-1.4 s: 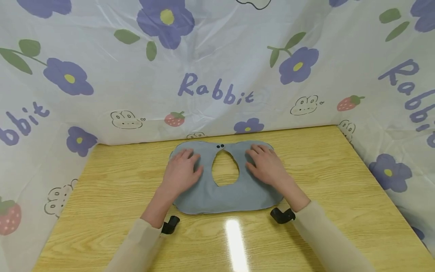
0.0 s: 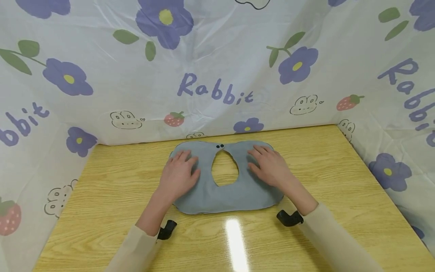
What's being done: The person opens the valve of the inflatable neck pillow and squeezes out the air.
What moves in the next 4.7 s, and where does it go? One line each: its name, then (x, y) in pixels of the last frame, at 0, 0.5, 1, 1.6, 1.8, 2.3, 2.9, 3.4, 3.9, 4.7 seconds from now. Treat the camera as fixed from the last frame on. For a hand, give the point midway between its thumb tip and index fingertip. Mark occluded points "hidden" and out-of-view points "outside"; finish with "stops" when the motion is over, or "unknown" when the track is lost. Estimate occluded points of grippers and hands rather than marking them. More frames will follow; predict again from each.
left hand: (193, 163) (194, 167) (193, 169) (193, 170) (193, 170) (193, 172) (192, 175) (192, 177) (192, 178) (193, 183)
right hand: (241, 158) (245, 162) (245, 165) (245, 165) (245, 165) (246, 166) (247, 169) unknown

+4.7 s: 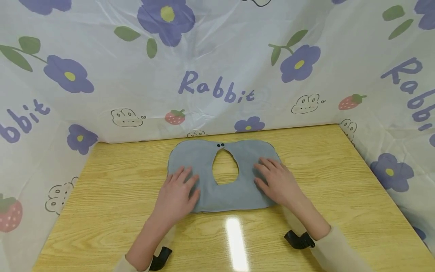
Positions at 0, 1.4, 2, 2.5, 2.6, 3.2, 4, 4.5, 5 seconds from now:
left hand: (193, 182) (195, 184) (196, 187) (197, 192) (198, 193) unknown

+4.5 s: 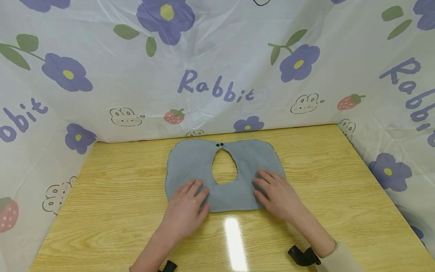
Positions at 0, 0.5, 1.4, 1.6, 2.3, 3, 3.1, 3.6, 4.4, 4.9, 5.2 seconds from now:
left hand: (204, 196) (205, 197) (207, 195) (210, 196) (218, 200) (217, 202) (217, 202) (217, 203) (217, 204) (214, 171) (204, 152)
right hand: (247, 186) (247, 188) (245, 186) (242, 187) (231, 194) (231, 196) (231, 196) (230, 197) (231, 197) (235, 169) (239, 152)

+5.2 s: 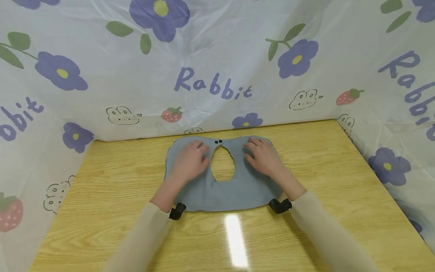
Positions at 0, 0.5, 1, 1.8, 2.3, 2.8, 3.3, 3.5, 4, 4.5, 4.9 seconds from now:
left hand: (203, 152) (196, 146) (197, 148) (196, 152) (196, 157) (195, 158) (196, 158) (196, 160) (196, 166) (196, 166) (195, 169)
right hand: (238, 150) (236, 146) (236, 148) (241, 151) (242, 154) (242, 154) (243, 155) (244, 157) (246, 160) stops

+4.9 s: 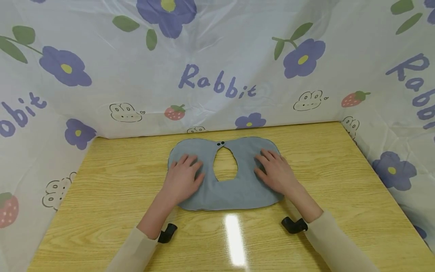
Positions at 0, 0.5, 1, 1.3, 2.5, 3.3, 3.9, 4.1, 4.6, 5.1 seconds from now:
left hand: (198, 168) (196, 178) (197, 180) (197, 180) (199, 187) (205, 191) (205, 193) (204, 193) (211, 194) (212, 197)

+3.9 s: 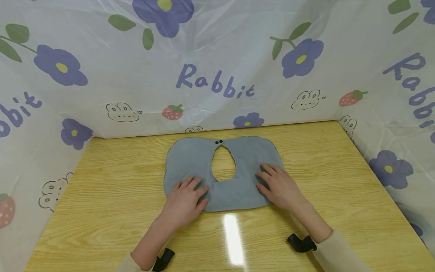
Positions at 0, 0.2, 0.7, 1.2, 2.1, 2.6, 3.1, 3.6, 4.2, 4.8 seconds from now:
left hand: (203, 193) (202, 193) (209, 194) (210, 197) (213, 198) (218, 200) (218, 202) (218, 204) (206, 160) (201, 148)
right hand: (250, 179) (251, 179) (244, 180) (243, 183) (239, 184) (230, 193) (229, 197) (229, 198) (234, 161) (229, 150)

